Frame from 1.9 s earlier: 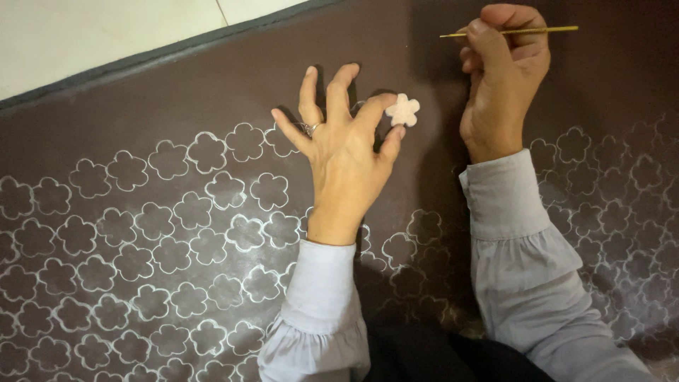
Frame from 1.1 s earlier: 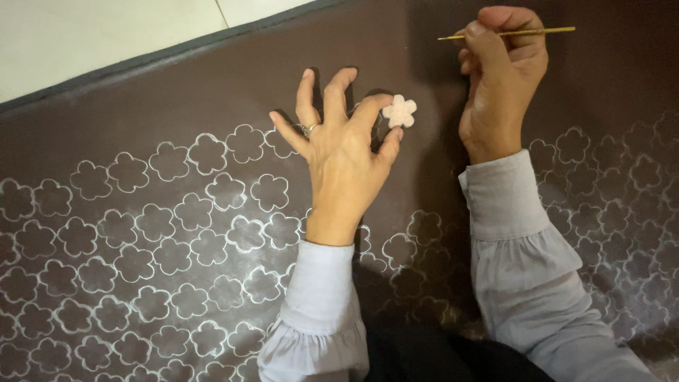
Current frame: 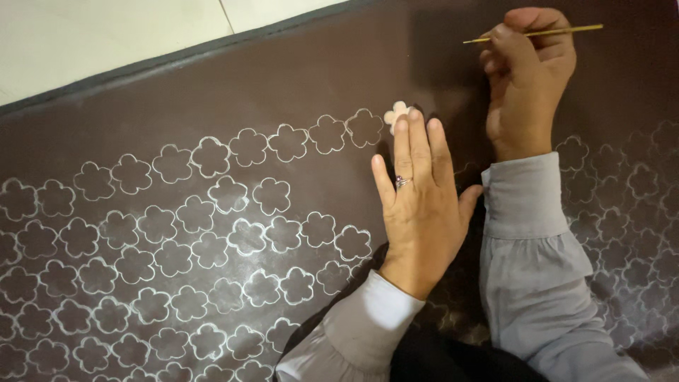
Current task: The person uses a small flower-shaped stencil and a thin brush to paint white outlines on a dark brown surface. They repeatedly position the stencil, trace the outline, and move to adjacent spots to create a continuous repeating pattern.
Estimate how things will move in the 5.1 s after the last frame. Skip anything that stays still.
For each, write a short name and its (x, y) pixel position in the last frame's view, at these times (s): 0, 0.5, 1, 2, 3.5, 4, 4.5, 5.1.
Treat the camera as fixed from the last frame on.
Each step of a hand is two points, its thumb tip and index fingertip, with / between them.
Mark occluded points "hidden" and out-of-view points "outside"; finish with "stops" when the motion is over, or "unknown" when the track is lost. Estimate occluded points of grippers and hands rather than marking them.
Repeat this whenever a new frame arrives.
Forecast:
thin golden brush: (534, 34) (501, 45) (449, 69) (456, 64) (444, 72) (451, 67) (448, 71) (435, 83)
right hand: (503, 29)/(520, 19) (463, 44)/(477, 36) (415, 84)/(419, 69) (421, 77)/(429, 64) (411, 84)/(414, 83) (424, 82)/(424, 80) (415, 83)/(417, 82) (402, 103)/(402, 103)

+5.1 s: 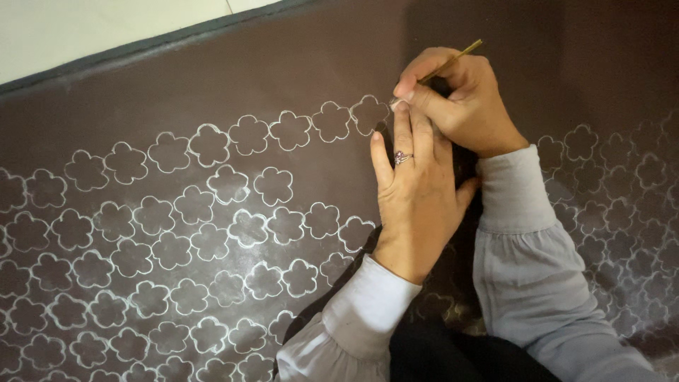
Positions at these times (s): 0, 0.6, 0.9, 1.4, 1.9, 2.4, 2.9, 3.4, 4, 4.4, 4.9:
small pale flower-shaped stencil: (399, 103) (399, 102) (404, 99) (419, 105) (419, 104) hidden hidden hidden (410, 108) stops
thin golden brush: (440, 70) (437, 68) (481, 39) (484, 68) (479, 87) (449, 101) (448, 99) (451, 98) (460, 93) stops
left hand: (476, 177)/(428, 112) (475, 174)/(427, 112) (473, 165)/(429, 90) (412, 105)/(335, 44) (413, 97)/(338, 39) (401, 102)/(330, 44) (402, 102)/(335, 40) (408, 100)/(344, 41) (400, 127)/(374, 47) (399, 129)/(390, 58) (397, 125)/(414, 108)
right hand: (406, 90)/(406, 91) (408, 86)/(406, 83) (436, 52)/(447, 45) (443, 81)/(460, 64) (438, 96)/(447, 90) (409, 108)/(412, 110) (410, 109)/(410, 112) (413, 110)/(413, 113) (427, 105)/(428, 104) (435, 105)/(434, 105) (435, 102)/(432, 106)

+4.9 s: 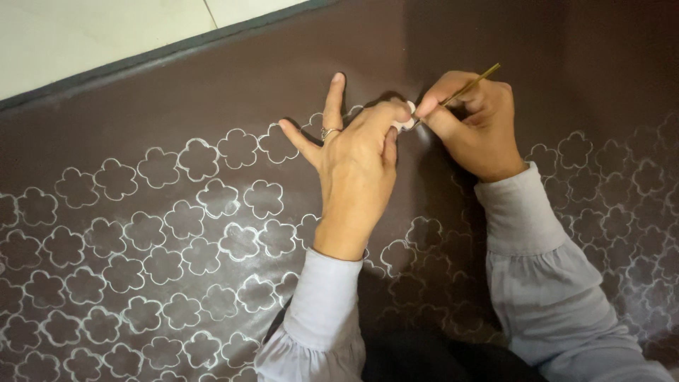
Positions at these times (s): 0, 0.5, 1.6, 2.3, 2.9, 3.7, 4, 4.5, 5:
small pale flower-shaped stencil: (406, 116) (406, 109) (400, 108) (401, 106) (394, 119) (326, 115) (204, 92) (188, 109) (201, 107)
thin golden brush: (456, 94) (461, 87) (465, 81) (460, 86) (545, 31) (543, 31) (547, 30) (467, 76) (416, 118)
left hand: (390, 131)/(406, 114) (387, 143)/(413, 128) (393, 149)/(408, 121) (391, 151)/(408, 121) (388, 121)/(405, 105) (336, 117)/(315, 105) (181, 91)/(186, 89) (156, 109)/(163, 97) (170, 109)/(178, 97)
right hand: (428, 107)/(425, 111) (430, 97)/(429, 98) (438, 88)/(435, 85) (419, 90)/(413, 93) (526, 20)/(545, 9) (529, 23)/(543, 15) (533, 19)/(548, 8) (430, 77)/(436, 77) (389, 129)/(384, 124)

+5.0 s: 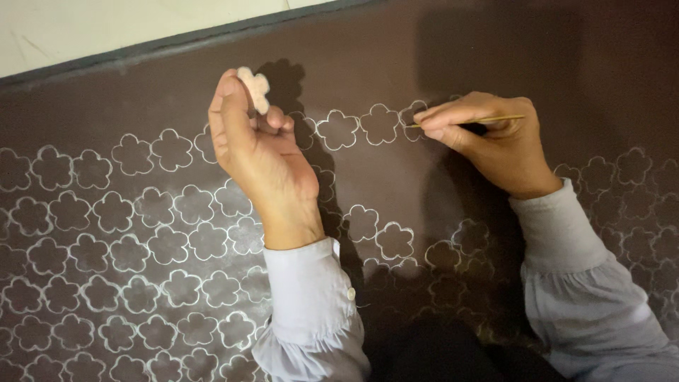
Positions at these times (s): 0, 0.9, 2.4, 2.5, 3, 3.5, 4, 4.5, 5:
thin golden brush: (467, 121) (488, 83) (459, 110) (459, 108) (466, 103) (466, 104) (476, 95) (484, 94) (488, 92)
right hand: (436, 130)/(433, 124) (445, 87)/(443, 81) (419, 117)/(414, 104) (422, 115)/(416, 103) (429, 106)/(421, 101) (425, 106)/(421, 102) (436, 97)/(429, 93) (442, 98)/(433, 98) (448, 100)/(436, 95)

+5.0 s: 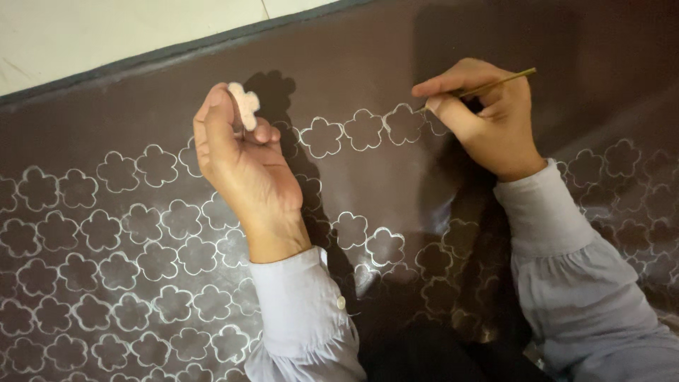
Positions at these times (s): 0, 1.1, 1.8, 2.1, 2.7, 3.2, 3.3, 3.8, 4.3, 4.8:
thin golden brush: (474, 91) (477, 93) (470, 103) (470, 101) (464, 110) (456, 114) (456, 114) (456, 114) (455, 113) (446, 121)
right hand: (435, 101)/(423, 96) (446, 111)/(434, 118) (439, 115)/(426, 116) (438, 119)/(426, 120) (435, 129)/(418, 134) (420, 129)/(409, 129) (418, 128)/(407, 130) (420, 130)/(410, 133) (423, 129)/(411, 132) (408, 136)/(399, 131)

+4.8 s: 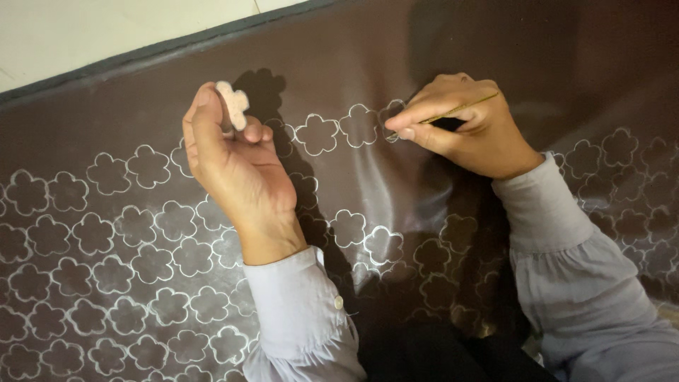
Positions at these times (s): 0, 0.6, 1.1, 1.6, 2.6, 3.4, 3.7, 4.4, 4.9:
small pale flower-shaped stencil: (233, 105) (232, 105) (232, 105) (244, 101) (331, 151) (341, 170) (341, 170) (347, 170) (348, 168)
thin golden brush: (443, 115) (440, 113) (449, 108) (604, 52) (412, 115) (435, 113) (421, 123) (428, 118) (435, 113)
left hand: (201, 100)/(210, 91) (201, 100)/(210, 93) (201, 99)/(210, 92) (215, 95)/(223, 85) (318, 166)/(314, 143) (302, 156)/(298, 145) (344, 196)/(330, 161) (353, 191)/(340, 164) (358, 198)/(342, 151)
right hand: (405, 130)/(396, 126) (400, 124)/(392, 121) (409, 128)/(400, 123) (578, 14)/outside (397, 103)/(365, 108) (398, 104)/(391, 91) (387, 116)/(380, 111) (395, 112)/(385, 100) (402, 112)/(392, 99)

